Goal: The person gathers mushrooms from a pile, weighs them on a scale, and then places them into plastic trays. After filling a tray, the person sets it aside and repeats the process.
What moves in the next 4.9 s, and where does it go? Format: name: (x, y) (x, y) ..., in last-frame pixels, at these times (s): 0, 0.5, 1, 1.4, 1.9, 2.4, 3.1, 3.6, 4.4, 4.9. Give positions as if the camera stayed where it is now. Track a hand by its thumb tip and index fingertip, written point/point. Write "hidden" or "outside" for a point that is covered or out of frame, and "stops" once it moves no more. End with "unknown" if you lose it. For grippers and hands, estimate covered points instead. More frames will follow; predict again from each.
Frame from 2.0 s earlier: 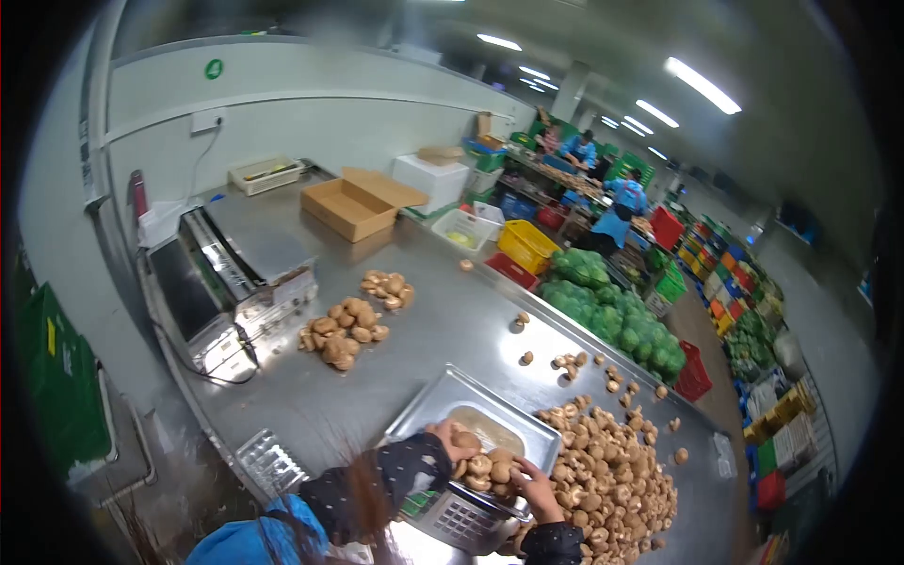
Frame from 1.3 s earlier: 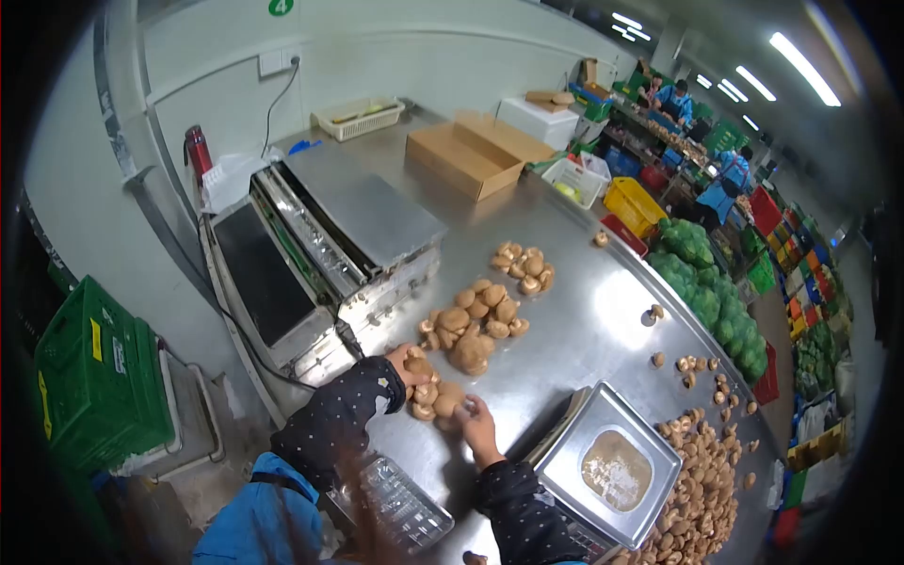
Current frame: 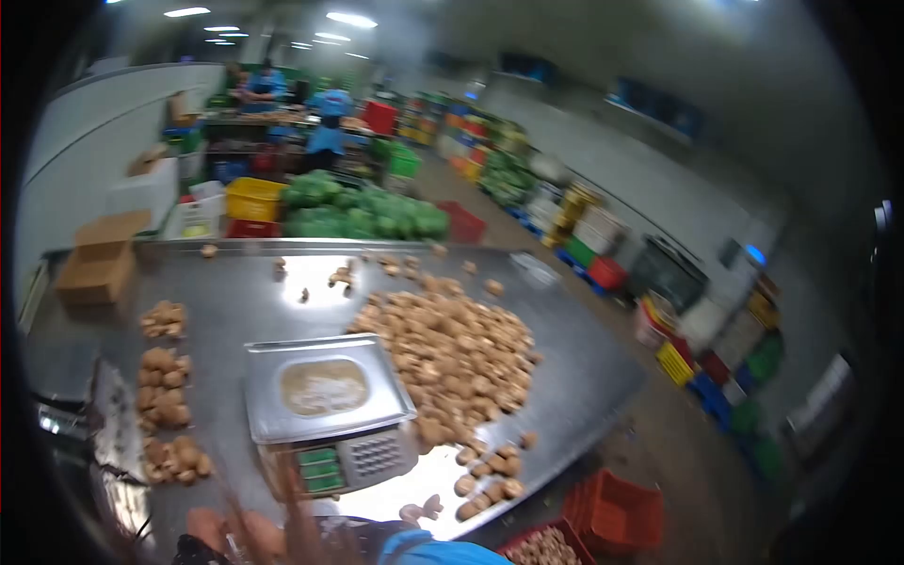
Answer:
clear plastic tray of mushrooms: (244, 551) (246, 537) (526, 425) (559, 394) (511, 377) (518, 398) (408, 377) (346, 373) (338, 383) (338, 383)
left hand: (223, 528)/(219, 529) (232, 512)/(227, 508) (426, 483)/(422, 471) (462, 490)/(453, 481) (460, 485)/(454, 480) (432, 507)/(425, 505) (392, 404)/(361, 345) (335, 387)/(297, 356) (272, 349)/(259, 333) (326, 378)/(318, 355)
right hand: (242, 537)/(241, 534) (266, 524)/(247, 509) (538, 434)/(537, 425) (572, 404)/(571, 393) (513, 389)/(509, 377) (530, 403)/(525, 397) (413, 370)/(400, 370) (348, 360)/(341, 359) (380, 367)/(370, 355) (379, 386)/(374, 361)

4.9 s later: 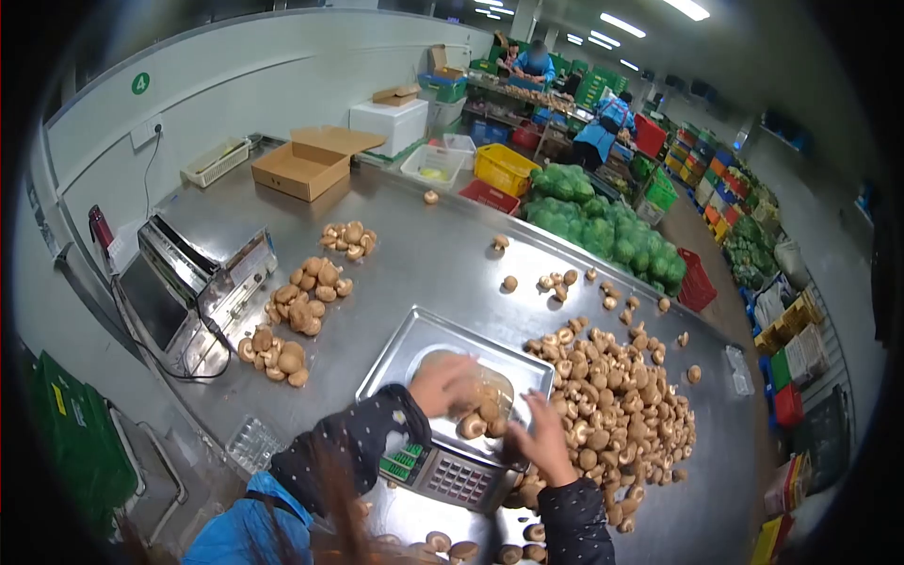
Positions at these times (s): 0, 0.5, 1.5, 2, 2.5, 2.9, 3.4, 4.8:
clear plastic tray of mushrooms: (473, 405) (473, 405) (473, 405) (474, 409) (475, 406) (388, 378) (268, 390) (269, 382)
left hand: (465, 388)/(473, 361) (485, 381)/(476, 353) (356, 378)/(377, 390) (465, 400)/(453, 364) (470, 392)/(452, 365) (381, 374)/(359, 346) (250, 374)/(244, 373) (250, 366)/(255, 356)
right hand: (513, 428)/(526, 401) (533, 430)/(531, 414) (534, 504)/(540, 486) (525, 444)/(540, 418) (512, 412)/(524, 395) (418, 387)/(420, 364) (276, 389)/(281, 384) (276, 396)/(277, 375)

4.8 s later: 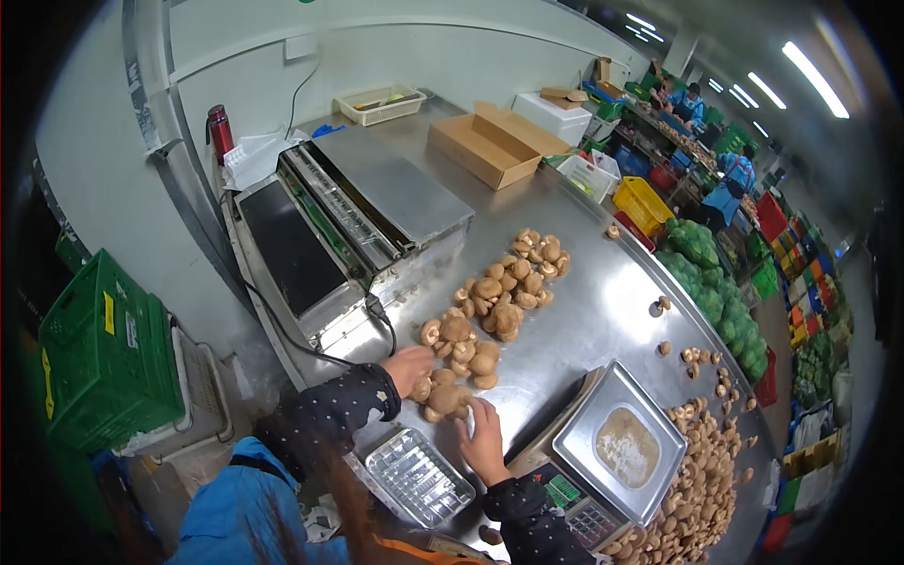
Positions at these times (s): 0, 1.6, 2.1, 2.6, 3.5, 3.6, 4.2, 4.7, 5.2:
clear plastic tray of mushrooms: hidden hidden hidden (443, 509) outside outside outside outside outside

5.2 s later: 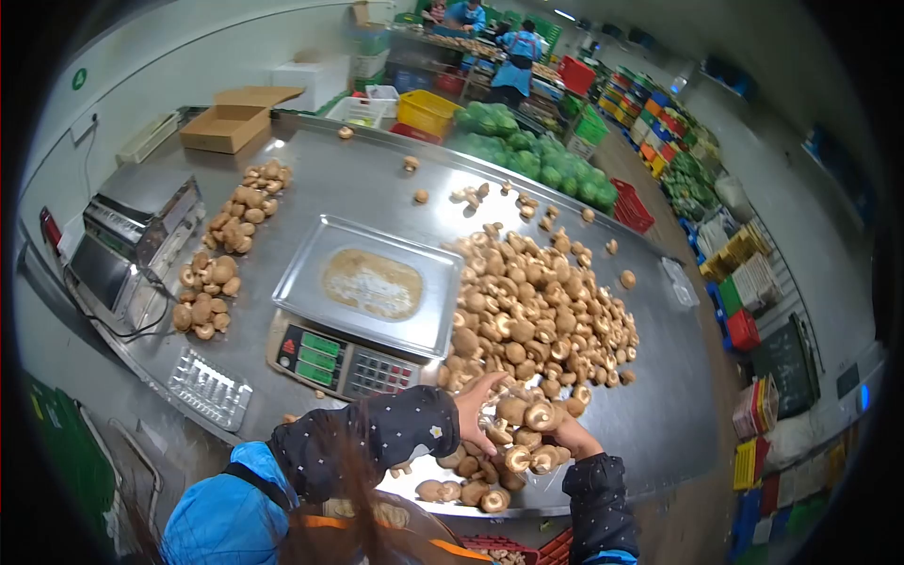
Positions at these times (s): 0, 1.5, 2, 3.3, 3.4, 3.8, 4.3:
clear plastic tray of mushrooms: (525, 431) (357, 289) (360, 292) (360, 292) (360, 292) (360, 292) (352, 294)
left hand: (492, 450)/(506, 372) (349, 309)/(355, 250) (347, 321)/(341, 256) (445, 478)/(454, 471) (435, 475)/(449, 470) (337, 294)/(331, 276) (316, 295)/(310, 278)
right hand: (537, 414)/(524, 409) (377, 316)/(389, 272) (420, 323)/(426, 302) (458, 473)/(459, 451) (458, 468)/(460, 445) (423, 349)/(431, 317) (371, 311)/(381, 268)

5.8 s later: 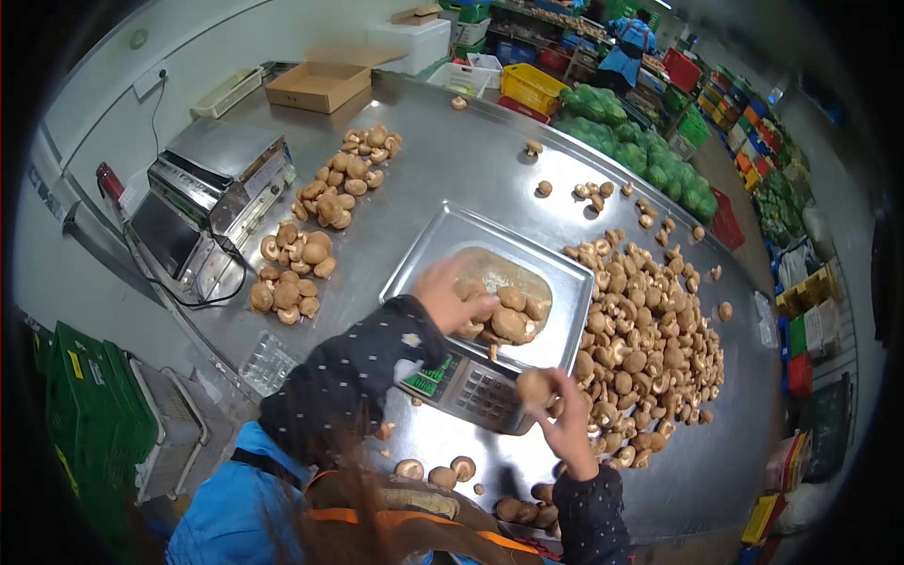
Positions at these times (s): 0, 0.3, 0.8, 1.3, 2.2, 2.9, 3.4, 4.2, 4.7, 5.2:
clear plastic tray of mushrooms: (500, 311) (495, 309) (522, 317) (393, 198) (416, 194) stops
clear plastic tray of mushrooms: hidden hidden hidden hidden hidden (317, 405) (308, 400) (291, 390) (641, 462) (648, 470)
left hand: (491, 300)/(471, 259) (487, 341)/(486, 277) (512, 306)/(480, 279) (379, 162)/(354, 152) (410, 166)/(396, 157) (304, 360)/(303, 351) unknown
right hand: (528, 410)/(546, 374) (498, 323)/(510, 284) (535, 325)/(543, 302) (396, 191)/(402, 179) (402, 176)/(407, 152) (329, 373)/(333, 348) unknown

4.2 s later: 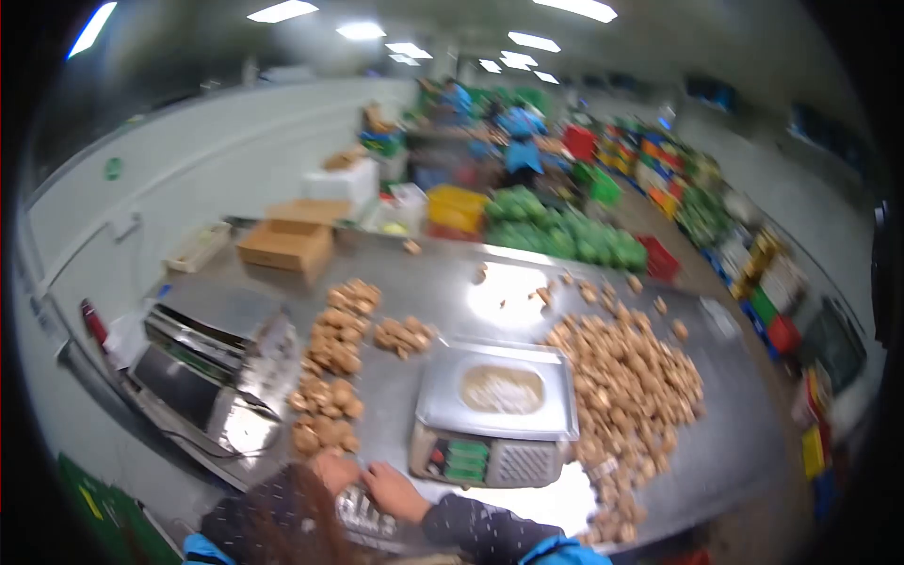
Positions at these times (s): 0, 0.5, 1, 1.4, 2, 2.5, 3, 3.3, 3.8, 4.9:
clear plastic tray of mushrooms: (363, 508) (661, 459) (673, 469) (642, 477) (643, 463) (653, 453) (538, 400) (506, 400) stops
left hand: (350, 477)/(350, 476) (596, 491)/(579, 455) (625, 456)/(594, 437) (618, 467)/(595, 442) (644, 475)/(636, 449) (638, 456)/(623, 411) (526, 422)/(519, 376) (490, 418)/(476, 380) (566, 525)/(577, 511) (497, 417)/(473, 377)
right hand: (374, 487)/(366, 474) (670, 462)/(672, 449) (687, 467)/(687, 457) (666, 468)/(663, 460) (659, 459)/(652, 456) (664, 444)/(655, 451) (544, 392)/(534, 390) (520, 373)/(518, 371) (601, 478)/(603, 443) (504, 412)/(507, 376)

